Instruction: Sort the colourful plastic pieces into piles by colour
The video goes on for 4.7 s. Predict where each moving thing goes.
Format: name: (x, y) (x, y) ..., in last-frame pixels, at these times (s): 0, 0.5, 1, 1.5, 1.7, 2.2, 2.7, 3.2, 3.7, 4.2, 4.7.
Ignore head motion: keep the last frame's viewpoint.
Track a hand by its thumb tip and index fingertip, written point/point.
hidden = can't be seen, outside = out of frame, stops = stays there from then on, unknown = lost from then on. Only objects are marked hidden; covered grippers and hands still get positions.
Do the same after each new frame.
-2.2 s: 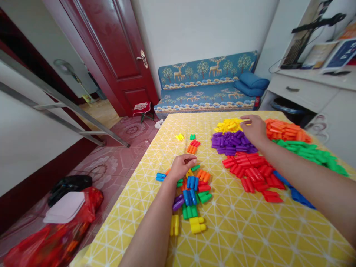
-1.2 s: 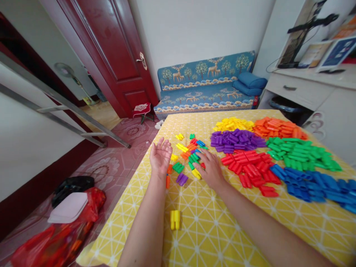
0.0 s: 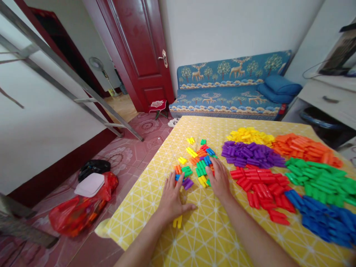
blue plastic pieces: (209, 157) (207, 160) (210, 167) (209, 166) (208, 165) (244, 167) (355, 218) hidden hidden hidden hidden
orange plastic pieces: (211, 180) (211, 180) (211, 180) (211, 180) (211, 180) (211, 180) (211, 180) (211, 180) (217, 182) (221, 190) (221, 191)
red plastic piece: hidden (212, 182) (213, 186) (213, 186) (213, 186) (213, 186) (213, 186) (213, 186) (216, 184) (200, 195) (200, 195)
yellow plastic piece: (177, 222) (184, 215) stops
purple plastic piece: (188, 183) (198, 183) stops
left hand: (195, 209)/(184, 175) (210, 165)/(209, 155) (208, 169)/(210, 162) (209, 169)/(209, 164) (206, 166)/(208, 164) (207, 166)/(209, 166) (206, 166)/(209, 166) (204, 163)/(207, 169) stops
right hand: (208, 168)/(210, 158) (215, 166)/(210, 165) (210, 168)/(210, 161) (213, 167)/(211, 161) (207, 169)/(208, 159) (241, 170)/(247, 159) (340, 210)/(351, 204) (237, 197)/(231, 185) (217, 187)/(214, 175) (219, 184)/(217, 180) (221, 195)/(219, 182)

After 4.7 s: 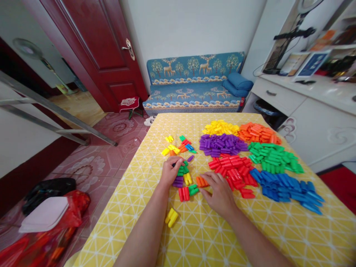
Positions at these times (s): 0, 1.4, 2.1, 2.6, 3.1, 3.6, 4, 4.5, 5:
orange plastic pieces: (202, 182) (246, 130) hidden hidden hidden hidden hidden hidden hidden
orange plastic pieces: hidden hidden (179, 160) (180, 161) (186, 163) (195, 170) (250, 134) hidden hidden
left hand: (183, 160)/(185, 165) (182, 160)/(185, 164) (152, 153)/(165, 150) (182, 165)/(183, 159) (188, 166)/(188, 159) (189, 167)/(193, 161) (189, 168)/(192, 167) (189, 167)/(191, 166) (177, 160)/(183, 161)
right hand: (202, 187)/(200, 175) (245, 131)/(244, 130) (186, 178)/(186, 165) (189, 177)/(187, 167) (192, 173)/(193, 163) (196, 171)/(194, 168) (245, 135)/(248, 132) unknown

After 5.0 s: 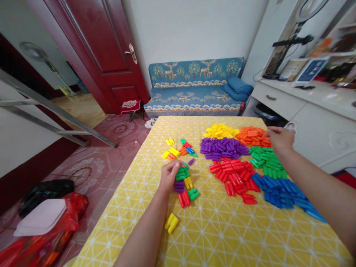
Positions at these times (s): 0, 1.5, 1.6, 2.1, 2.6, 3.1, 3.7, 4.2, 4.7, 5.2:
red plastic piece: (186, 145) (188, 148) (187, 152) (190, 162) (190, 161) (191, 169) (228, 173) (200, 184) (201, 181) (198, 180)
blue plastic piece: (190, 151) (189, 154) (188, 157) (188, 187) stops
left hand: (178, 163)/(184, 164) (188, 157)/(192, 151) (188, 159)/(191, 154) (171, 161)/(173, 154) (176, 163)/(182, 159) (176, 160)/(180, 158) (177, 160)/(179, 158) (177, 160)/(179, 158) (179, 159)/(181, 158) (189, 170)/(190, 167)

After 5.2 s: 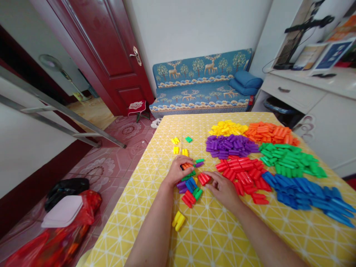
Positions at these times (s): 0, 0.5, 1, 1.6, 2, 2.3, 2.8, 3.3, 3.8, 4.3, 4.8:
red plastic piece: (204, 179) (204, 179) (205, 180) (207, 178) (206, 179) (207, 180) (237, 170) hidden hidden hidden hidden
orange plastic piece: (186, 166) (185, 164) (186, 164) (185, 164) (185, 164) (185, 164) (185, 164) (183, 162) (203, 170) (203, 170) (199, 171)
left hand: (195, 168)/(195, 165) (192, 165)/(194, 162) (192, 164)/(193, 162) (192, 164)/(193, 161) (192, 164)/(193, 161) (192, 164)/(193, 161) (192, 164)/(193, 161) (190, 161)/(190, 160) (200, 167)/(207, 165) (201, 168)/(206, 167) (198, 165)/(201, 166)
right hand: (208, 184)/(203, 173) (208, 183)/(203, 173) (207, 183)/(205, 176) (209, 182)/(208, 177) (210, 183)/(209, 179) (211, 183)/(209, 180) (236, 169)/(234, 163) (198, 177)/(198, 162) (202, 171)/(201, 164) stops

